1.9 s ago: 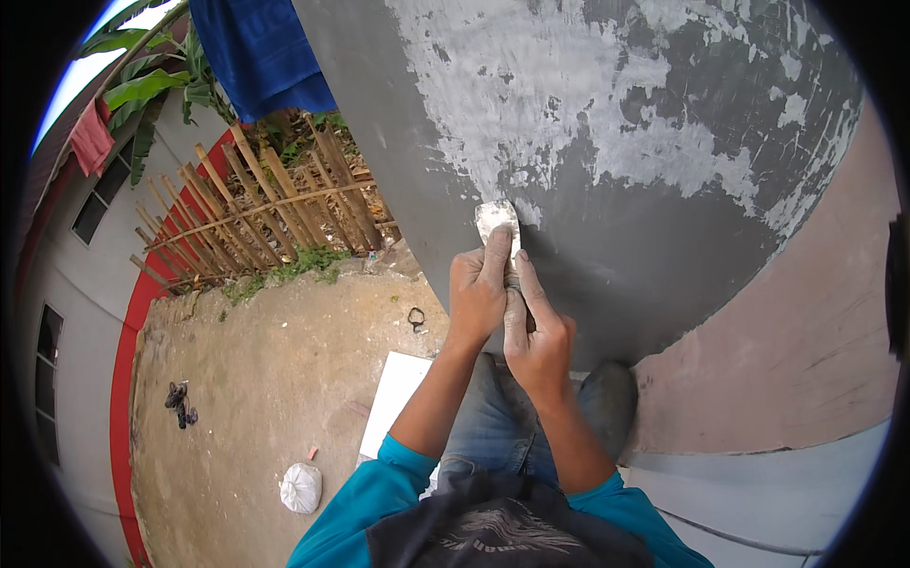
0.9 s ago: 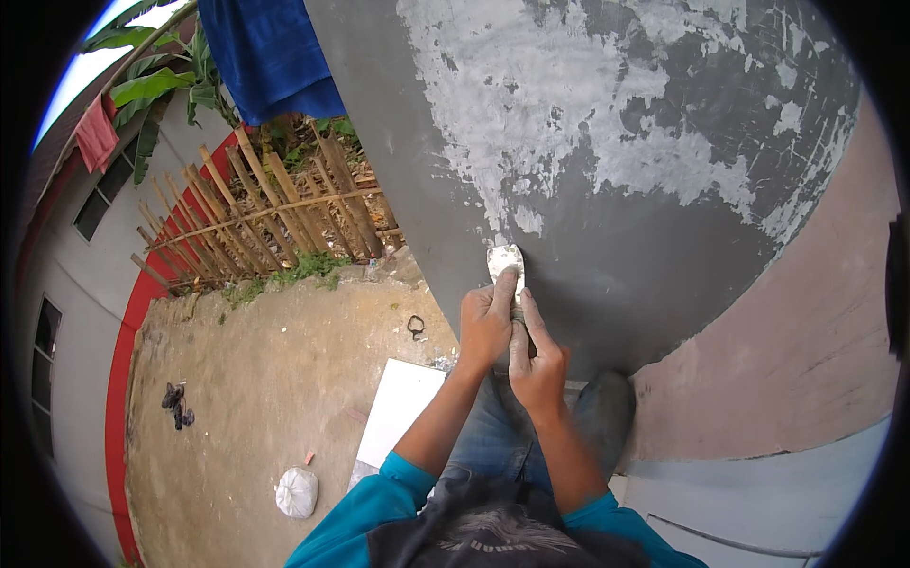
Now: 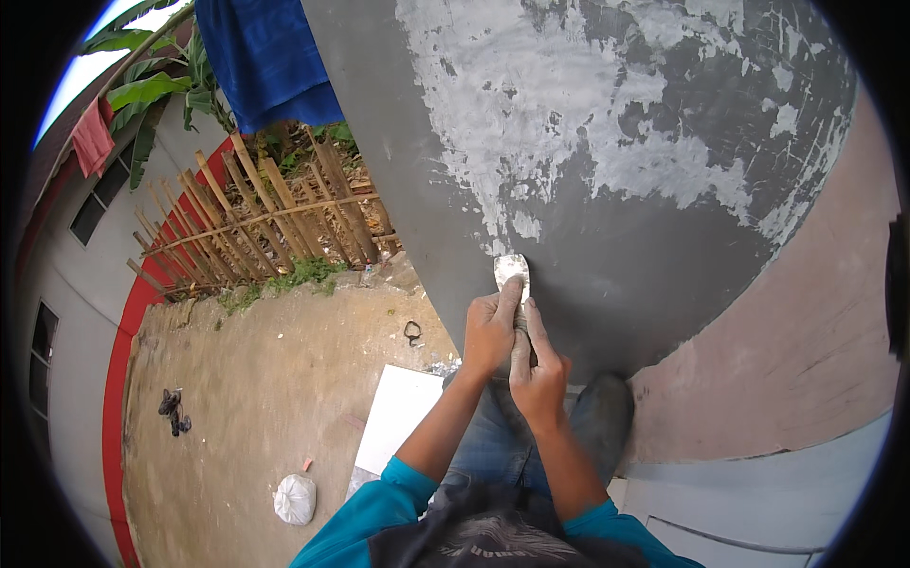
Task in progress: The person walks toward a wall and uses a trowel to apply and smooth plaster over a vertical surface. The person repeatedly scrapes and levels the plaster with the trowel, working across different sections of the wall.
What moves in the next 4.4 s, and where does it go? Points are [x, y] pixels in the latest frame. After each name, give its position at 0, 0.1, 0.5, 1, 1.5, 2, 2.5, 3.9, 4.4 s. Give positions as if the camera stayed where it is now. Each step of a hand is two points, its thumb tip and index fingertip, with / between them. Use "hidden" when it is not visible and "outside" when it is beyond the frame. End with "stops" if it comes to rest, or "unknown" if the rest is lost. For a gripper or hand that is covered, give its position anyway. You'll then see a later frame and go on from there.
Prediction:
metal putty knife (scraper trowel): [520, 310] [522, 292] [530, 296] [534, 278] [536, 290] [538, 304] [539, 298] [532, 278] [528, 281]
left hand: [513, 267]/[521, 311] [514, 263]/[525, 308] [525, 268]/[529, 315] [523, 251]/[532, 295] [529, 254]/[534, 301] [531, 258]/[538, 306] [534, 256]/[541, 303] [520, 252]/[531, 299] [516, 252]/[529, 296]
right hand: [522, 324]/[531, 288] [525, 325]/[533, 288] [532, 325]/[540, 291] [536, 314]/[544, 278] [537, 317]/[546, 283] [538, 322]/[547, 285] [540, 320]/[550, 282] [537, 315]/[542, 279] [531, 314]/[539, 278]

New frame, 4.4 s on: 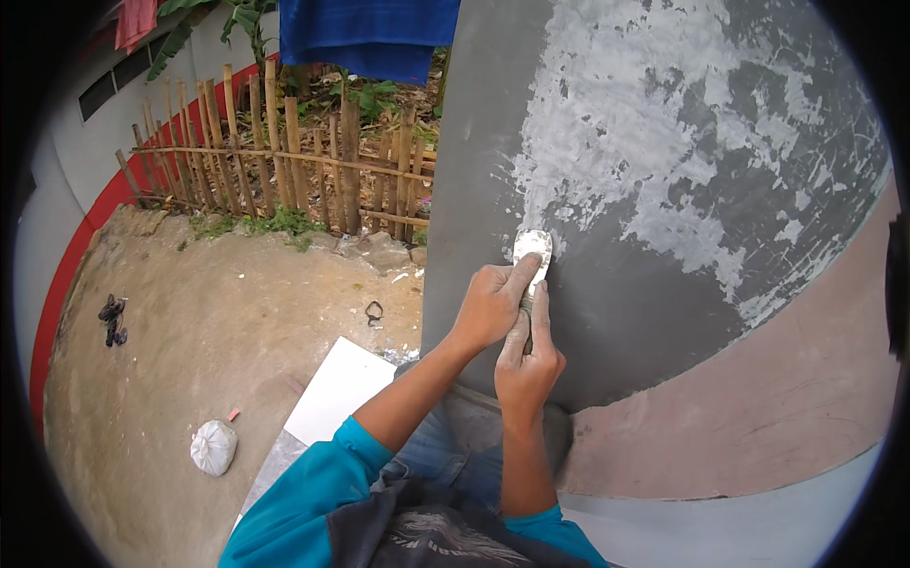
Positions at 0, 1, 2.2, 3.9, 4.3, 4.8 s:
metal putty knife (scraper trowel): [529, 294] [526, 314] [526, 312] [527, 311] [525, 300] [522, 296]
left hand: [528, 265]/[523, 308] [512, 253]/[538, 266] [528, 267]/[527, 303] [530, 249]/[528, 287] [529, 243]/[528, 281] [525, 248]/[522, 286]
right hand: [524, 324]/[539, 294] [545, 321]/[529, 295] [536, 329]/[509, 334] [532, 319]/[507, 317] [531, 313]/[505, 314] [525, 315]/[502, 311]

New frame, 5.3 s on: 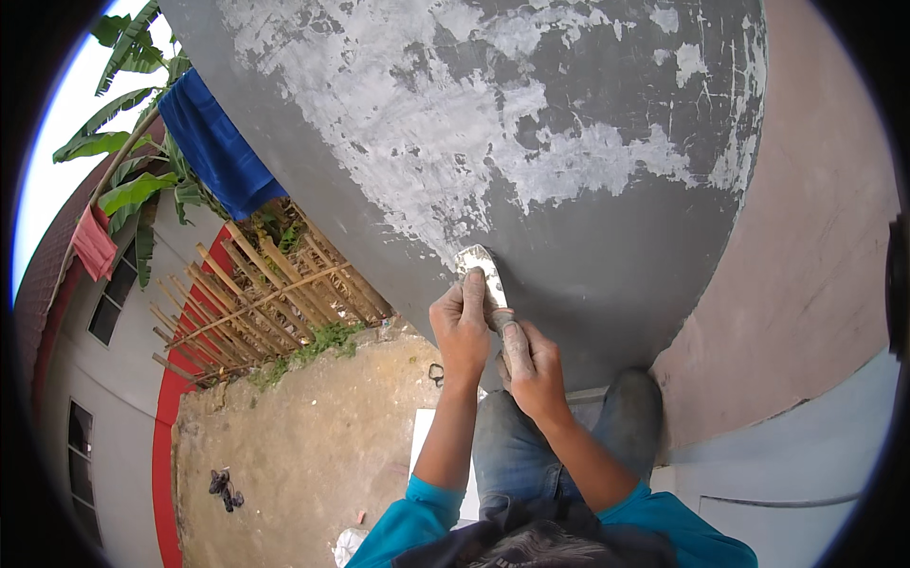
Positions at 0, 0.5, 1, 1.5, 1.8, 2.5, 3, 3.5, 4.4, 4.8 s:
metal putty knife (scraper trowel): [498, 308] [493, 294] [493, 294] [501, 302] [515, 283] [544, 323] [550, 324] [557, 314] [560, 328] [555, 307]
left hand: [472, 270]/[494, 302] [465, 264]/[489, 297] [469, 264]/[484, 305] [480, 263]/[496, 302] [489, 254]/[506, 291] [529, 275]/[536, 312] [536, 283]/[542, 318] [542, 277]/[552, 305] [537, 293]/[538, 291] [533, 275]/[543, 294]
right hand: [510, 323]/[492, 329] [507, 321]/[490, 324] [509, 317]/[492, 331] [515, 319]/[499, 330] [531, 312]/[512, 326] [552, 327]/[531, 335] [559, 338]/[537, 348] [573, 330]/[548, 334] [570, 351]/[571, 315] [561, 325]/[564, 290]

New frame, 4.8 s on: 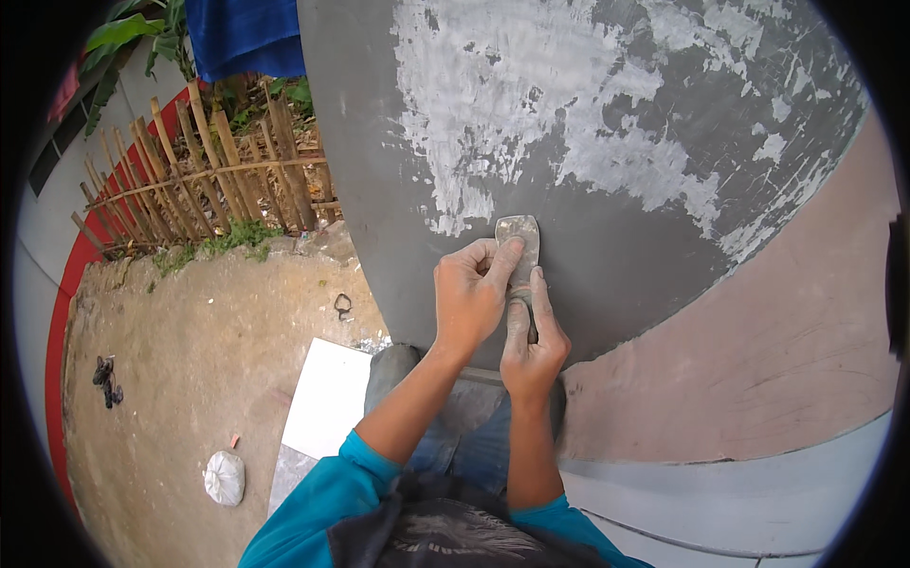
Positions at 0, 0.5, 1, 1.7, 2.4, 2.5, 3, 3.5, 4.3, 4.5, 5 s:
metal putty knife (scraper trowel): [520, 287] [528, 270] [523, 291] [521, 282] [518, 289] [518, 291] [522, 285] [525, 264] [533, 235] [518, 264] [519, 251]
left hand: [513, 246]/[512, 268] [521, 234]/[511, 260] [523, 240]/[521, 282] [520, 235]/[517, 276] [516, 257]/[519, 283] [520, 255]/[522, 285] [527, 238]/[532, 279] [522, 225]/[530, 265] [530, 192]/[533, 242] [527, 200]/[528, 250] [525, 187]/[528, 240]
right hand: [519, 307]/[536, 273] [525, 298]/[539, 264] [522, 311]/[544, 277] [512, 310]/[540, 271] [529, 324]/[506, 318] [527, 316]/[500, 319] [530, 307]/[502, 323] [524, 302]/[500, 308] [526, 281]/[500, 293] [520, 285]/[493, 301] [523, 274]/[493, 298]

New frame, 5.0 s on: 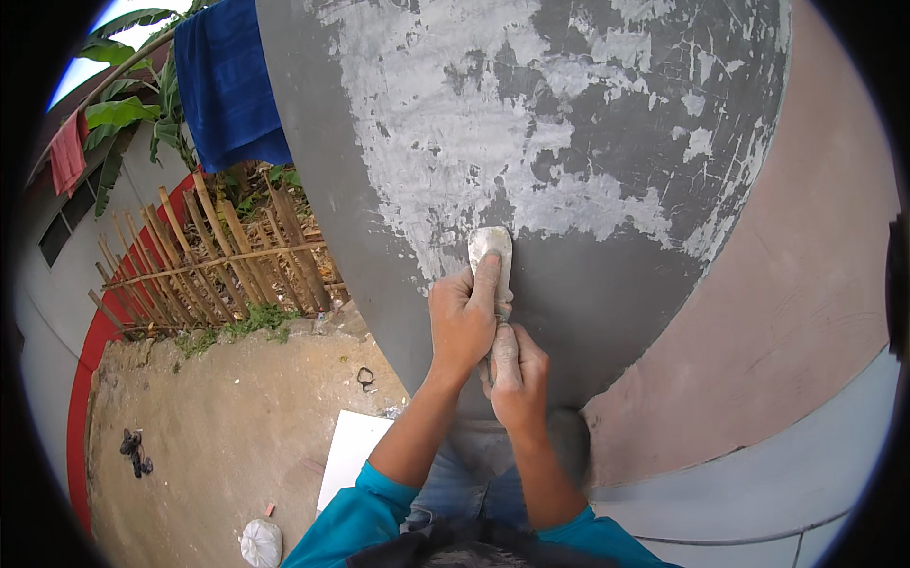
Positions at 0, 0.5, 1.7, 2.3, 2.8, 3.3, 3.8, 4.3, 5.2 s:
metal putty knife (scraper trowel): [498, 301] [525, 307] [560, 349] [591, 317] [595, 319] [594, 325] [596, 341] [590, 354] [590, 356]
left hand: [492, 246]/[506, 290] [526, 267]/[528, 303] [580, 305]/[567, 334] [602, 291]/[586, 320] [603, 295]/[591, 318] [609, 294]/[597, 321] [620, 302]/[601, 328] [614, 316]/[596, 341] [616, 320]/[598, 342]
right hand: [504, 320]/[484, 345] [526, 337]/[503, 348] [563, 358]/[536, 368] [590, 346]/[560, 351] [593, 348]/[565, 352] [591, 350]/[564, 348] [599, 353]/[569, 348] [598, 360]/[570, 355] [595, 366]/[568, 365]

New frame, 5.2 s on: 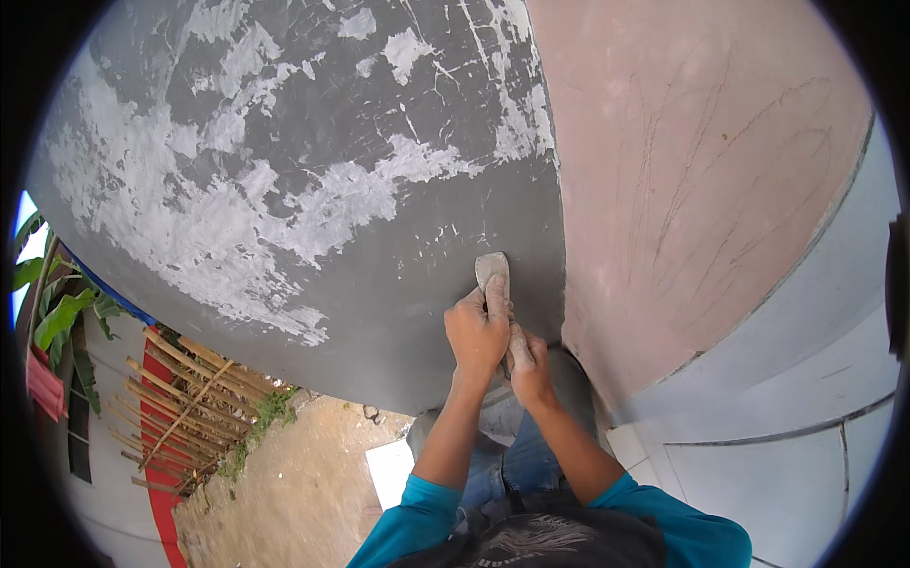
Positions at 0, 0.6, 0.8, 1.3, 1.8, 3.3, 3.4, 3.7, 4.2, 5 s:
metal putty knife (scraper trowel): [502, 310] [500, 258] [504, 282] [502, 283] [504, 272] [527, 254] [526, 266] [514, 237] [477, 293] [458, 312]
left hand: [500, 264]/[503, 291] [491, 227]/[498, 256] [498, 239]/[503, 269] [496, 231]/[504, 263] [494, 221]/[502, 253] [520, 202]/[522, 237] [518, 221]/[521, 256] [497, 208]/[504, 244] [447, 289]/[475, 303] [432, 310]/[458, 321]
right hand: [514, 315]/[489, 327] [514, 284]/[487, 296] [515, 295]/[488, 304] [515, 285]/[489, 301] [515, 274]/[484, 289] [544, 259]/[529, 296] [538, 277]/[517, 310] [532, 261]/[512, 296] [489, 322]/[473, 323] [477, 338]/[461, 340]

